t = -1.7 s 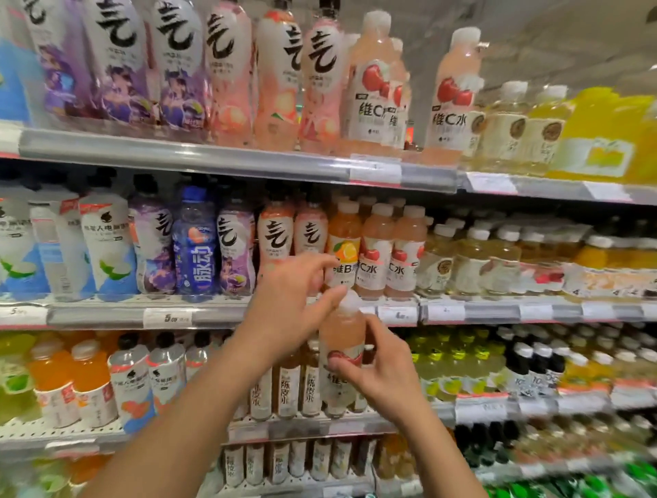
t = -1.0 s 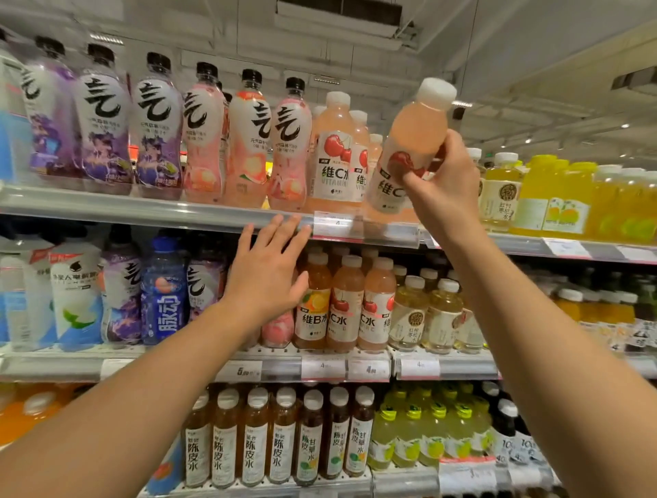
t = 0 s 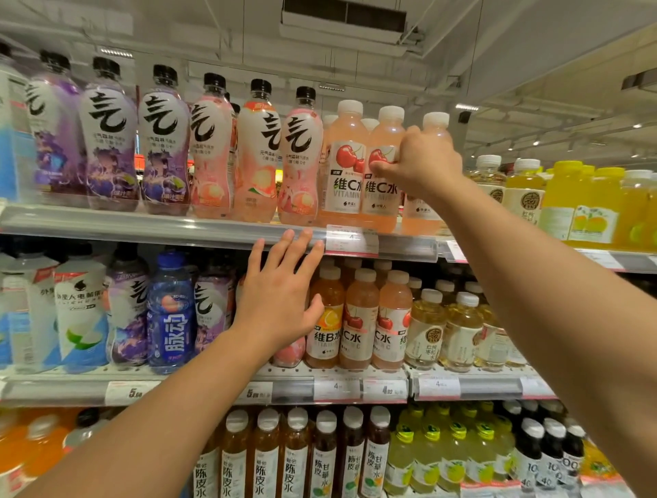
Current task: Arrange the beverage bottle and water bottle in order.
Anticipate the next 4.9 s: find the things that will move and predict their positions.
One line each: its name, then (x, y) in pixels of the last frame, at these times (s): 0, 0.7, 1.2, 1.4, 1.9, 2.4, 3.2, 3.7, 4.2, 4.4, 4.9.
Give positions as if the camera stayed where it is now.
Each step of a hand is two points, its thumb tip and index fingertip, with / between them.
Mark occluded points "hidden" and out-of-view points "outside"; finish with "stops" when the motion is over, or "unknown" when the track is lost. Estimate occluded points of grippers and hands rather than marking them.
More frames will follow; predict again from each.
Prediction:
blue Mizone drink bottle: (170, 311) (170, 311) (170, 311) (170, 311) (170, 311) (170, 311) (155, 317) (165, 355) outside outside outside
left hand: (316, 295)/(315, 244) (323, 294)/(316, 247) (325, 294)/(316, 247) (326, 300)/(318, 249) (243, 429)/(241, 386) (160, 416)/(166, 373) (113, 448)/(133, 389) (100, 490)/(113, 428) outside outside outside
right hand: (371, 160)/(408, 147) (412, 209)/(436, 208) (410, 231)/(426, 216) (382, 296)/(380, 284) (328, 314)/(324, 275) (237, 309)/(231, 269) (134, 302)/(162, 268) (159, 379)/(193, 346) outside outside outside

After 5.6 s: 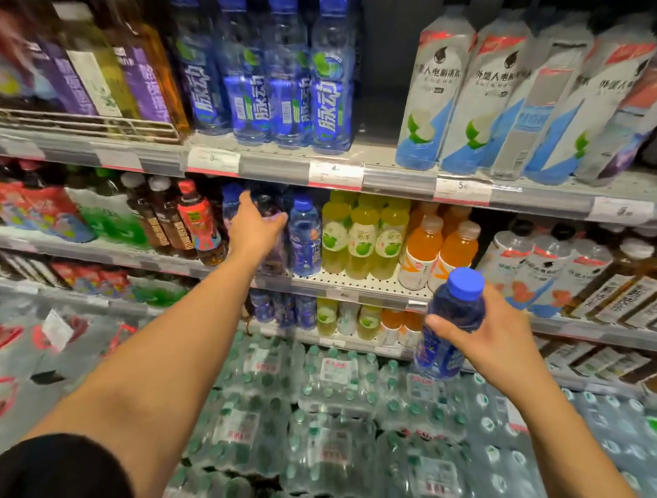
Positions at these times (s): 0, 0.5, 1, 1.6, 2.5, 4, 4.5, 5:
blue Mizone drink bottle: (450, 323) (364, 317) (271, 254) (268, 239) (275, 235) stops
purple sparkling water bottle with black cap: (271, 236) (255, 289) (211, 348) (204, 355) (229, 348) outside outside outside
left hand: (285, 213)/(250, 195) (255, 263)/(247, 265) (208, 321)/(200, 321) (205, 328)/(196, 330) (232, 327)/(230, 322) (612, 233)/(604, 187) (537, 256)/(540, 191) (530, 260)/(535, 195)
right hand: (426, 322)/(449, 287) (343, 325)/(353, 292) (255, 265)/(269, 224) (254, 233)/(269, 206) (295, 227)/(300, 206) outside outside outside

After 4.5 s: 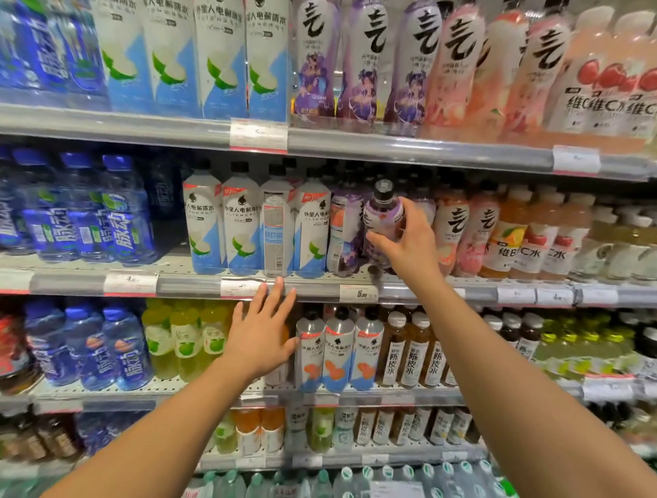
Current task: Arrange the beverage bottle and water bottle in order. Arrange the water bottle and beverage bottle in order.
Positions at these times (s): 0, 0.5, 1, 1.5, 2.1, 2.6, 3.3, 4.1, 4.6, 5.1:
green plum drink bottle: (321, 428) (321, 428) (321, 428) (321, 428) (321, 428) (321, 428) (321, 428) (321, 428) (321, 428) (308, 416)
left hand: (301, 336)/(292, 284) (298, 340)/(292, 287) (300, 340)/(292, 286) (300, 340)/(293, 287) (299, 342)/(292, 288) (303, 345)/(291, 291) (305, 340)/(295, 286) (235, 441)/(238, 409) (241, 443)/(236, 394) (241, 448)/(237, 406)
right hand: (368, 234)/(392, 204) (368, 220)/(401, 196) (375, 225)/(413, 193) (343, 204)/(366, 175) (338, 210)/(362, 177) (417, 201)/(439, 181) (409, 226)/(440, 181) (314, 468)/(319, 448) (318, 435)/(329, 416) (314, 421)/(326, 430)

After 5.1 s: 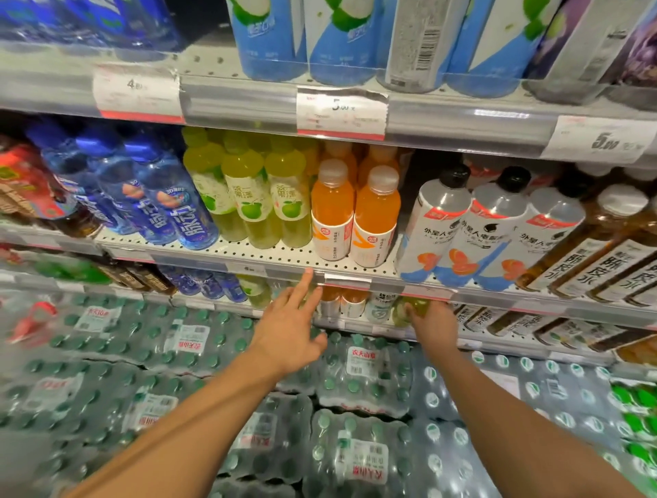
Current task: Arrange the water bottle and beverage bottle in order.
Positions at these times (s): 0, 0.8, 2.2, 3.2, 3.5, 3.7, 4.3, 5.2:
green plum drink bottle: (411, 310) (382, 360) (299, 391) (263, 292) (266, 287) (268, 288) (269, 293) (269, 293)
pale water bottle with white cap: hidden (274, 291) (229, 338) (164, 353) (173, 340) (174, 335) (217, 339) (426, 317)
left hand: (328, 334)/(321, 284) (286, 324)/(286, 302) (235, 339)/(230, 324) (176, 355)/(167, 342) (183, 345)/(175, 334) (184, 338)/(176, 325) (230, 345)/(221, 331) (313, 317)/(306, 265)
right hand: (408, 305)/(421, 317) (413, 356)/(418, 350) (318, 391)/(323, 374) (266, 291)/(271, 297) (280, 284)/(284, 284) (269, 279)/(283, 284) (270, 367)/(274, 352) (404, 321)/(429, 313)

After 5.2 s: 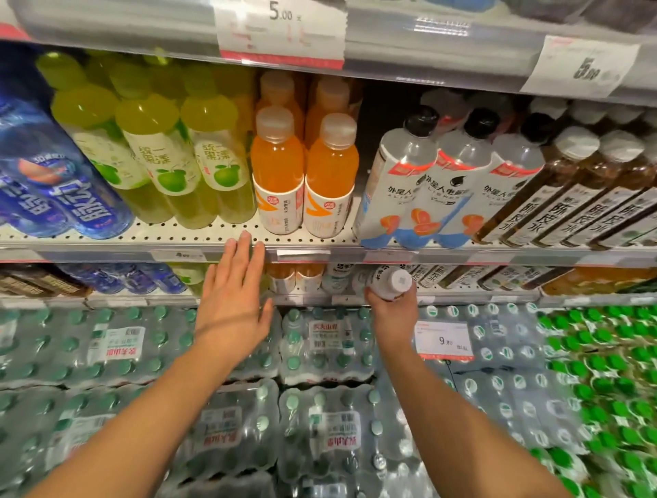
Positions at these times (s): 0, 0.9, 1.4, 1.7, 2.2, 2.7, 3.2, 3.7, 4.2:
pale water bottle with white cap: (388, 282) (371, 275) (395, 278) (365, 278) (365, 278) (365, 278) (365, 278) hidden hidden
left hand: (269, 300)/(253, 242) (268, 308)/(257, 243) (271, 306)/(256, 240) (273, 308)/(259, 242) (272, 293)/(252, 237) (26, 154)/outside (59, 161)/(7, 23) unknown
right hand: (366, 289)/(390, 278) (357, 277)/(371, 281) (392, 269)/(409, 282) (394, 268)/(407, 276) (392, 296)/(381, 284) (329, 165)/(340, 42) (291, 182)/(328, 16) unknown

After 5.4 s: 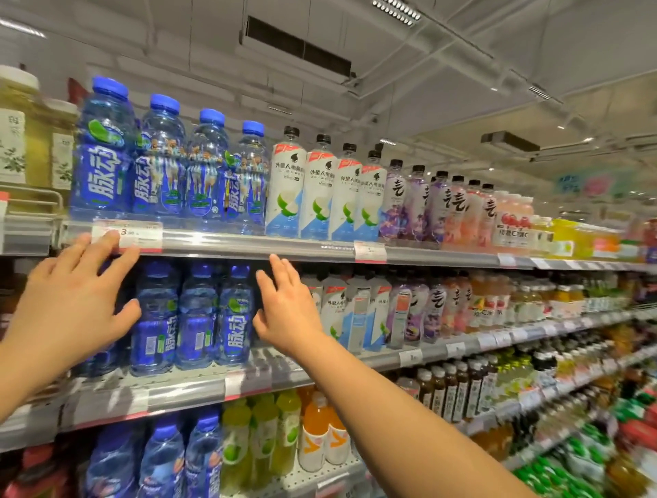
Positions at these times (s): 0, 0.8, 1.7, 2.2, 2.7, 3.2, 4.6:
red-label iced tea bottle with red cap: (39, 477) (39, 477) (39, 477) outside outside outside outside
left hand: (135, 309)/(133, 260) outside outside outside outside outside outside
right hand: (260, 312)/(264, 271) (178, 467)/(178, 440) (23, 497)/(52, 438) outside/(40, 467) outside outside outside

